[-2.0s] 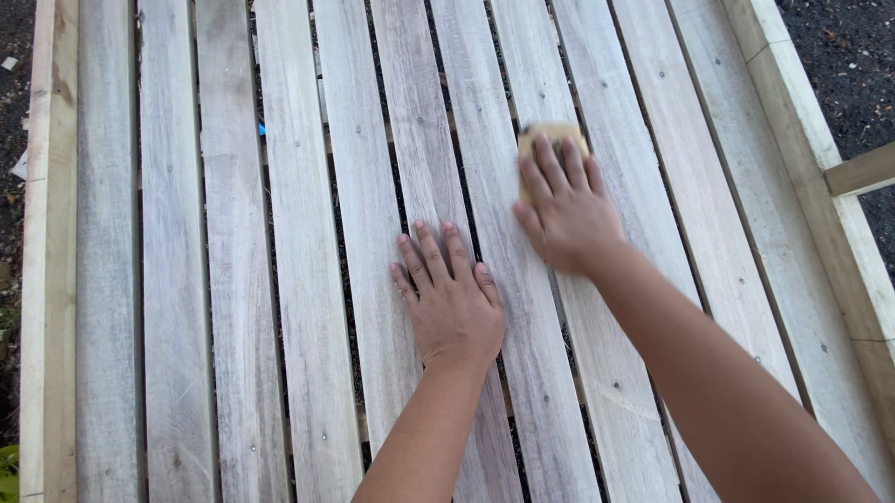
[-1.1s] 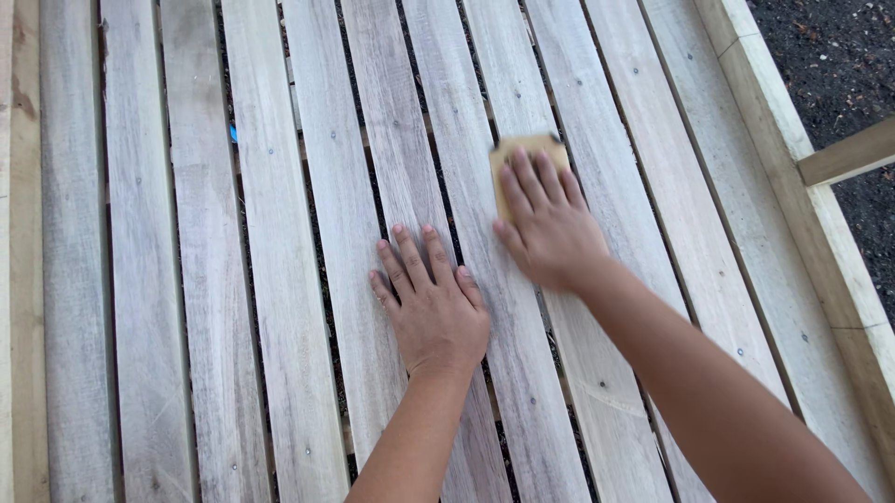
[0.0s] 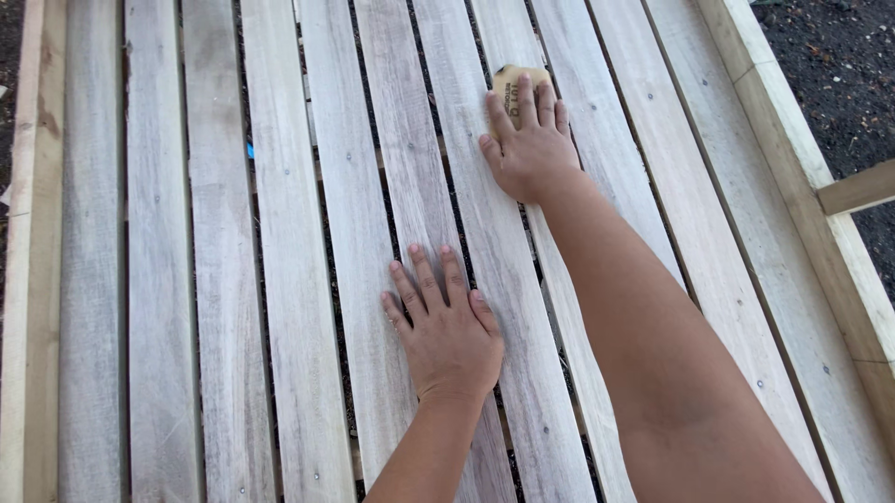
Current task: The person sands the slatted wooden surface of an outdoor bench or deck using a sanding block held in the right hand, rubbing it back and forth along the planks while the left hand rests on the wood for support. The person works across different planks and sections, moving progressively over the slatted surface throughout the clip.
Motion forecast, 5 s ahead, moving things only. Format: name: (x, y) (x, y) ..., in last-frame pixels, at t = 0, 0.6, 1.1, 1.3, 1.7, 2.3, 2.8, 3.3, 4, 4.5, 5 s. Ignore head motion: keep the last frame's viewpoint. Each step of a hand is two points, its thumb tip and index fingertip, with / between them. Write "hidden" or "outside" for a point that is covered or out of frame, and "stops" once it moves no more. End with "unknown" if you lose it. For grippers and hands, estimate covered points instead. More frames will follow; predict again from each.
tan sandpaper sanding block: (523, 103) (577, 295) (526, 102) (551, 192) (558, 221) (571, 277) (540, 147) (593, 342) (547, 191) (565, 249) (567, 256)
right hand: (488, 137)/(500, 92) (543, 346)/(549, 283) (491, 134)/(501, 89) (516, 243)/(522, 188) (522, 270)/(529, 213) (535, 330)/(544, 266) (501, 186)/(517, 134) (554, 397)/(562, 321) (503, 232)/(515, 176) (526, 294)/(537, 231) (526, 303)/(537, 239)

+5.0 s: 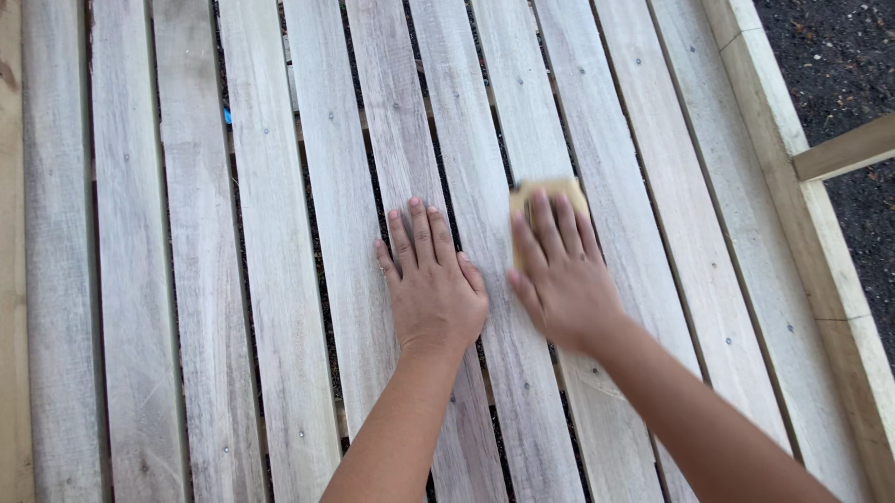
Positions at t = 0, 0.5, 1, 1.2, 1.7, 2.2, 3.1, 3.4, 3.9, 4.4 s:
tan sandpaper sanding block: (550, 224) (532, 144) (572, 299) (571, 297) (523, 132) (540, 233) (559, 252) (522, 103) (576, 319) (524, 107)
right hand: (508, 269)/(520, 206) (489, 180)/(503, 126) (541, 352)/(542, 285) (533, 342)/(542, 274) (476, 167)/(493, 113) (495, 273)/(503, 213) (516, 292)/(529, 231) (477, 133)/(492, 81) (544, 371)/(542, 306) (479, 148)/(489, 98)

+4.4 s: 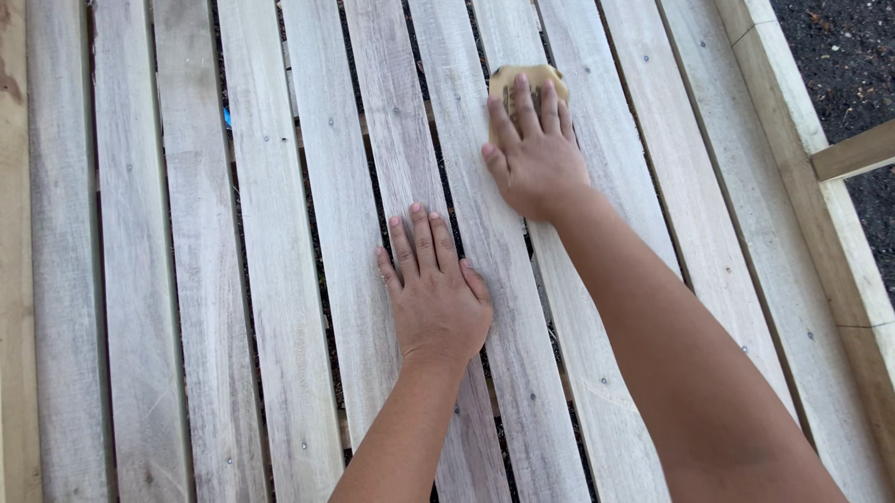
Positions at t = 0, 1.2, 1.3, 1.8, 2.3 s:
tan sandpaper sanding block: (529, 108) (566, 257) (585, 322) (525, 87) (578, 303)
right hand: (483, 150)/(493, 99) (526, 308)/(541, 239) (544, 378)/(558, 301) (478, 109)/(495, 70) (534, 338)/(550, 274)

